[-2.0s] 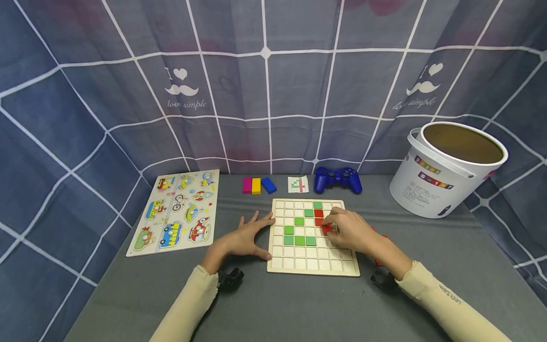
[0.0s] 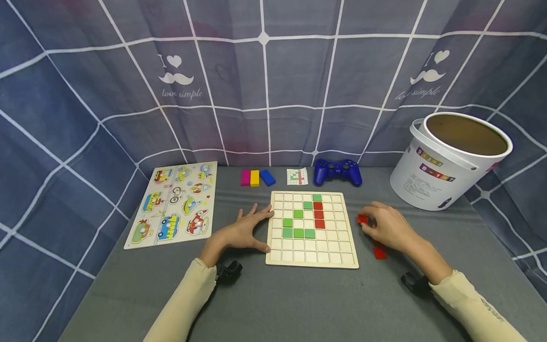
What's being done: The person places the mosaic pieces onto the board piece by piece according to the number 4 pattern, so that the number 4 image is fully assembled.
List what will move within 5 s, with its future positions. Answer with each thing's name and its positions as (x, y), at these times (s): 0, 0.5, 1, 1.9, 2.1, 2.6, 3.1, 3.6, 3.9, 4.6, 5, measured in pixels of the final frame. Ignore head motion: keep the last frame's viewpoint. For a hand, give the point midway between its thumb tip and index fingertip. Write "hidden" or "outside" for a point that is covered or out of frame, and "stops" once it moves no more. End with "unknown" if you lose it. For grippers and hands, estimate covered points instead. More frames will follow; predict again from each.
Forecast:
red square mosaic tile: (362, 219) (329, 232) (320, 234) stops
red square mosaic tile: hidden (387, 235) (387, 235) (386, 234) (386, 234) (379, 226) (337, 235) (322, 245) stops
red square mosaic tile: hidden (382, 241) (382, 241) (382, 241) (382, 241) (382, 241) (382, 241) (382, 241) (381, 239) (380, 237) (369, 234)
right hand: (360, 223) (329, 236) (318, 239) (388, 236) (389, 238) (380, 231) (337, 240) (322, 249) (342, 245) (382, 241) (369, 239)

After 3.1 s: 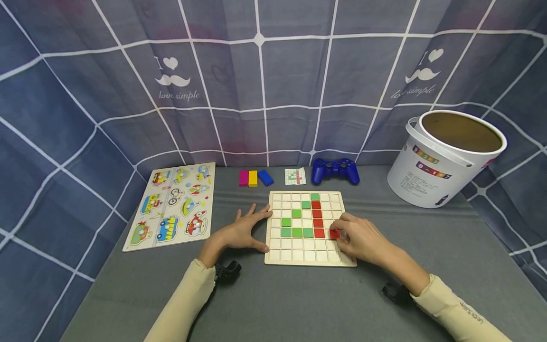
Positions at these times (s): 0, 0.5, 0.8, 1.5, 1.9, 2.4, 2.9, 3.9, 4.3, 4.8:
red square mosaic tile: (335, 234) (320, 244) stops
red square mosaic tile: (379, 239) (379, 239) (379, 237) (378, 235) (366, 233) (327, 253) (322, 255) stops
red square mosaic tile: (378, 250) (378, 250) (378, 250) (378, 250) (378, 250) (378, 250) (378, 250) (367, 244) (337, 232) (331, 233)
right hand: (335, 238) (320, 248) (340, 243) (380, 239) (367, 238) (326, 257) (328, 256) (367, 249) (338, 236) (329, 236)

